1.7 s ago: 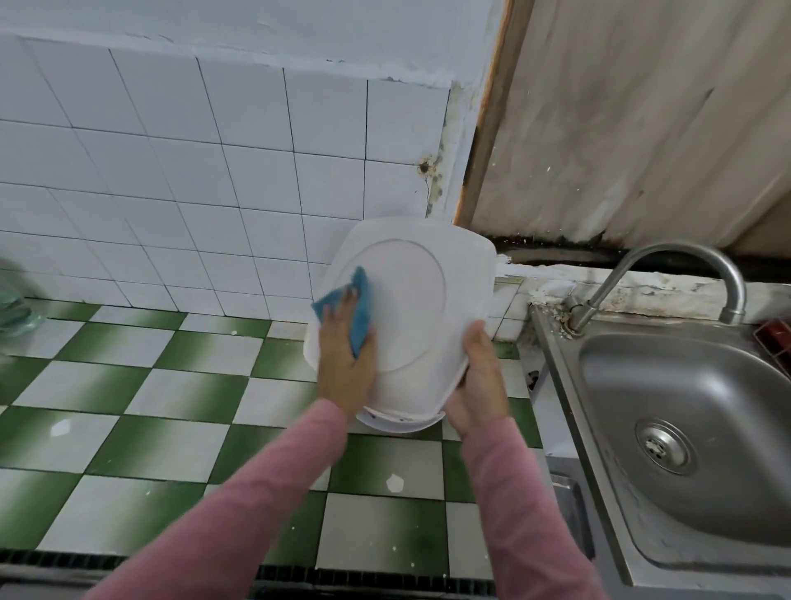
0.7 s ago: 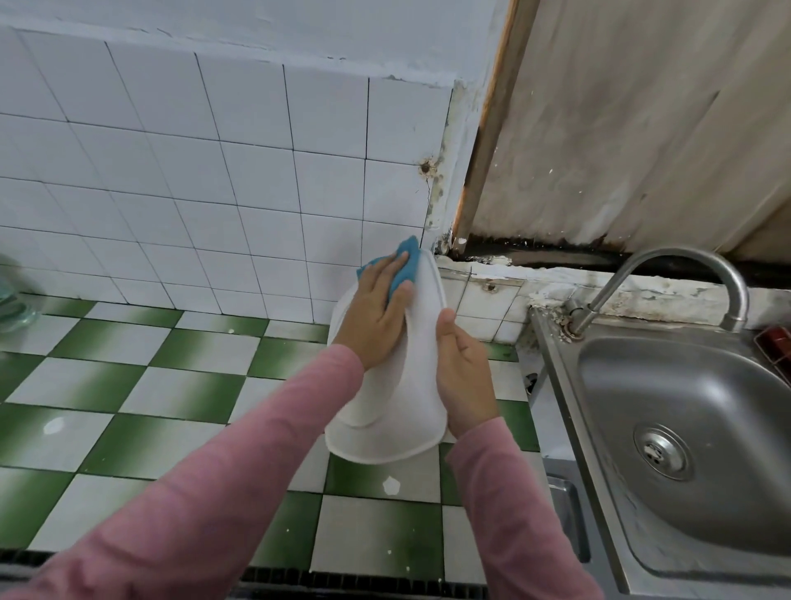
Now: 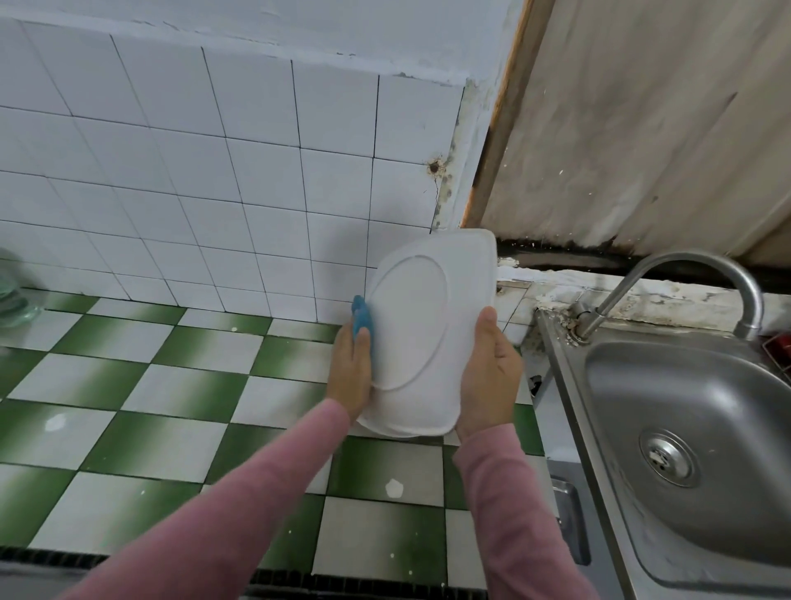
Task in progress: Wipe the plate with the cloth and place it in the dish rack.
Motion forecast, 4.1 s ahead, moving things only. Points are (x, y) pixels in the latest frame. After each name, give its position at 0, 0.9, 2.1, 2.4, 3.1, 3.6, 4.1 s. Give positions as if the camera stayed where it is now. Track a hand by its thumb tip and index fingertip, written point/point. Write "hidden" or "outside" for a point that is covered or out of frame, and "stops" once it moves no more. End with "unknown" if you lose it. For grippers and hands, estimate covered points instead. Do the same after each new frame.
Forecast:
blue cloth: (361, 317) (456, 308) (467, 238) (621, 291) outside outside outside
square white plate with leaf pattern: (423, 332) (411, 346) (575, 340) outside outside outside outside
left hand: (365, 327)/(360, 310) (463, 337)/(473, 301) (489, 264)/(494, 235) (655, 337)/(657, 303) outside outside outside
right hand: (485, 305)/(457, 341) (492, 312)/(458, 318) (673, 399)/(741, 431) outside unknown

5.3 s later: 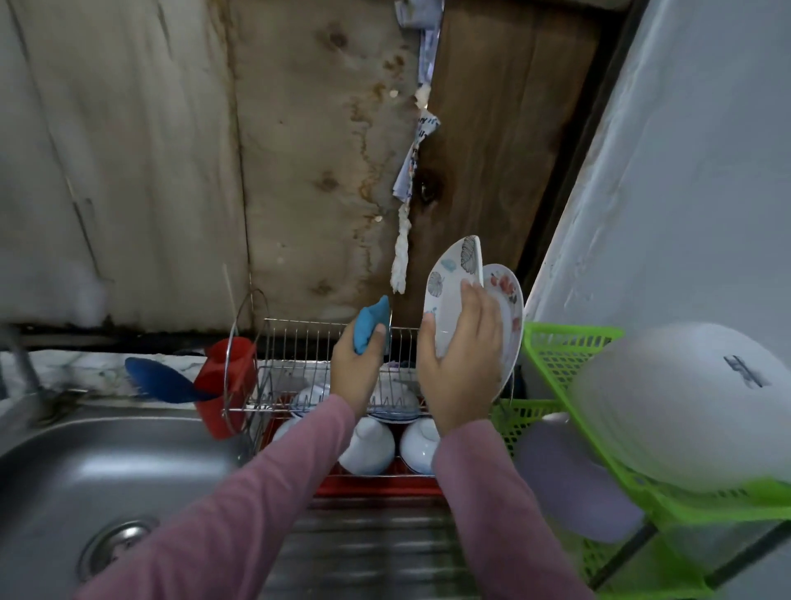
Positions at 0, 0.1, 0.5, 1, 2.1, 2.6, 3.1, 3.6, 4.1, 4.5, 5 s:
blue cloth: (371, 323) (356, 333) (219, 415) outside outside outside outside outside outside outside outside
square white plate with leaf pattern: (455, 309) (453, 317) (427, 332) hidden hidden hidden hidden hidden hidden hidden hidden
left hand: (382, 327)/(379, 316) (364, 333)/(363, 323) (222, 417)/(232, 402) outside outside outside outside outside outside outside outside
right hand: (434, 312)/(468, 285) (405, 328)/(435, 295) (268, 411)/(294, 375) outside outside outside outside outside outside outside outside

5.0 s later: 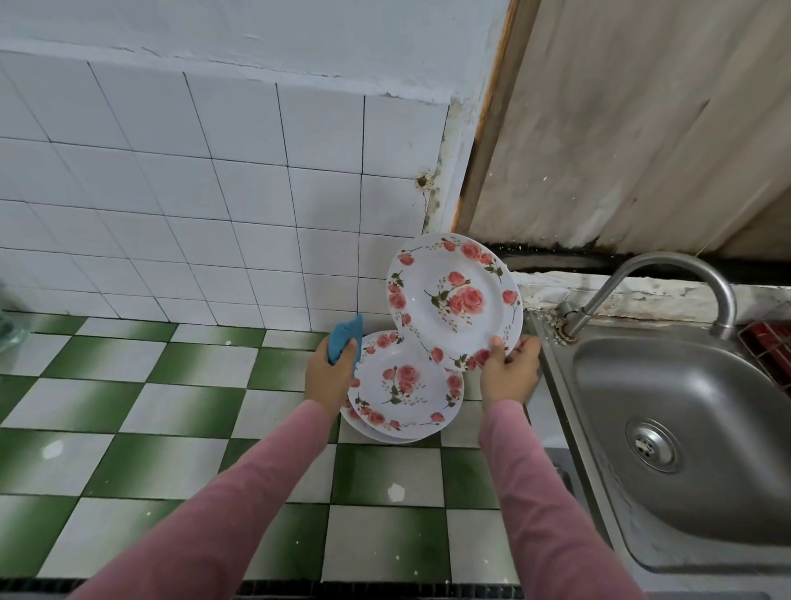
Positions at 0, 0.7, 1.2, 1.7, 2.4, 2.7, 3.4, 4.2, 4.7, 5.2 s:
blue cloth: (345, 338) (334, 330) (384, 330) (401, 287) (439, 294) (410, 258) (400, 252) (429, 352) (375, 316) (428, 363)
round white plate with red roses: (455, 301) (435, 310) (406, 318) (421, 298) (415, 298) (395, 303) (388, 307) (420, 324) (416, 332) (430, 319)
left hand: (353, 340)/(352, 334) (345, 330)/(343, 325) (417, 338)/(395, 311) (423, 314)/(412, 274) (459, 312)/(451, 275) (434, 273)/(412, 239) (434, 266)/(412, 229) (445, 371)/(444, 334) (399, 340)/(391, 303) (430, 376)/(439, 345)
right hand: (499, 340)/(509, 346) (480, 337)/(483, 332) (461, 300)/(449, 295) (494, 284)/(449, 281) (487, 274)/(440, 270) (461, 268)/(422, 269) (464, 271)/(417, 271) (488, 286)/(446, 298) (483, 305)/(430, 303) (504, 291)/(461, 290)

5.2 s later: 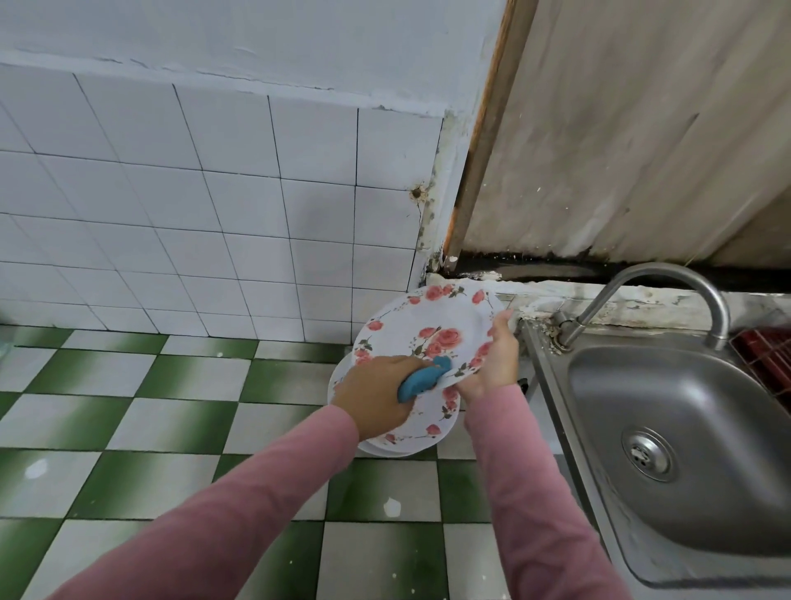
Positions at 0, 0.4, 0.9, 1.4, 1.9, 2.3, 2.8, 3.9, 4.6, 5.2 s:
blue cloth: (424, 377) (346, 322) (325, 342) (384, 306) (403, 317) (398, 316) (377, 342) (381, 354) (440, 330) outside
round white plate with red roses: (426, 336) (425, 316) (426, 321) (401, 367) (396, 362) (391, 368) (420, 352) (413, 340) (544, 348) outside
left hand: (426, 391)/(435, 359) (386, 319)/(385, 303) (323, 313)/(346, 355) (398, 306)/(392, 285) (421, 338)/(423, 297) (415, 329)/(420, 298) (383, 348)/(380, 324) (407, 393)/(403, 336) (477, 343)/(467, 323) outside
right hand: (499, 304)/(456, 303) (488, 351)/(463, 366) (498, 330)/(487, 317) (423, 330)/(399, 332) (440, 327)/(417, 322) (438, 327)/(415, 324) (482, 348)/(448, 338) (475, 323)/(444, 316) (565, 376)/(623, 386) outside

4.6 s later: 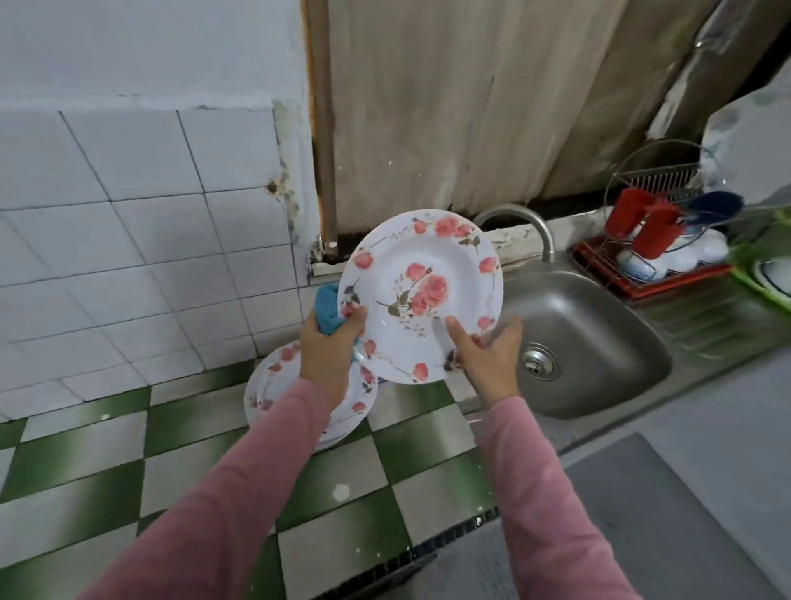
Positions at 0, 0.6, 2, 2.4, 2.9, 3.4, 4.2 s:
blue cloth: (329, 309) (629, 367) (766, 152) (749, 158) outside outside (693, 496)
round white plate with red roses: (420, 297) (772, 384) outside outside outside outside hidden
left hand: (365, 311)/(352, 296) (667, 369)/(652, 361) (777, 155)/(773, 150) (760, 158)/(751, 151) outside outside (685, 479)/(695, 476)
right hand: (442, 315)/(493, 311) outside outside outside outside outside/(785, 215) (684, 423)/(642, 407)

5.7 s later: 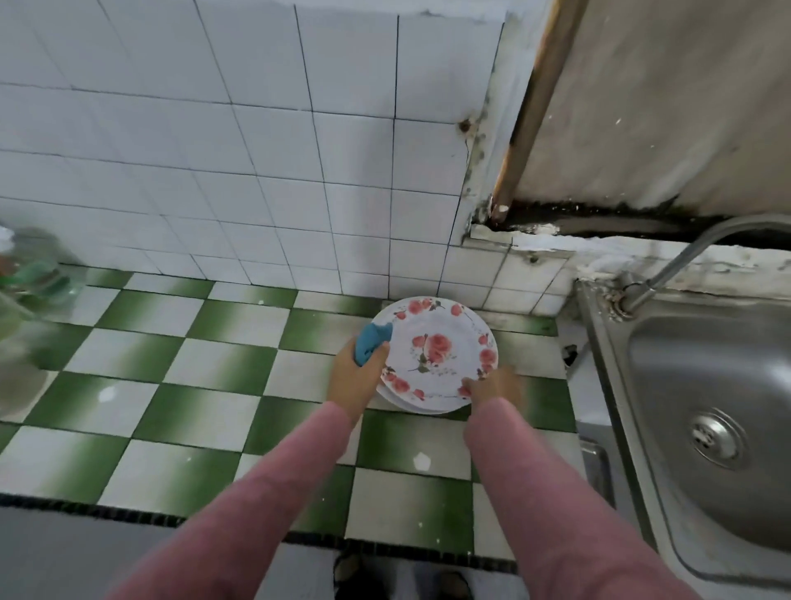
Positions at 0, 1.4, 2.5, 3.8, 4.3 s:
blue cloth: (372, 340) (364, 333) (362, 325) (478, 360) (457, 315)
round white plate with red roses: (433, 351) (481, 323) (474, 313) (462, 310) (437, 322)
left hand: (385, 344)/(382, 334) (379, 331)/(378, 332) (372, 321)/(371, 310) (494, 356)/(492, 319) (478, 332)/(465, 289)
right hand: (455, 378)/(486, 379) (522, 361)/(529, 361) (516, 357)/(528, 352) (529, 295)/(492, 302) (499, 292)/(465, 294)

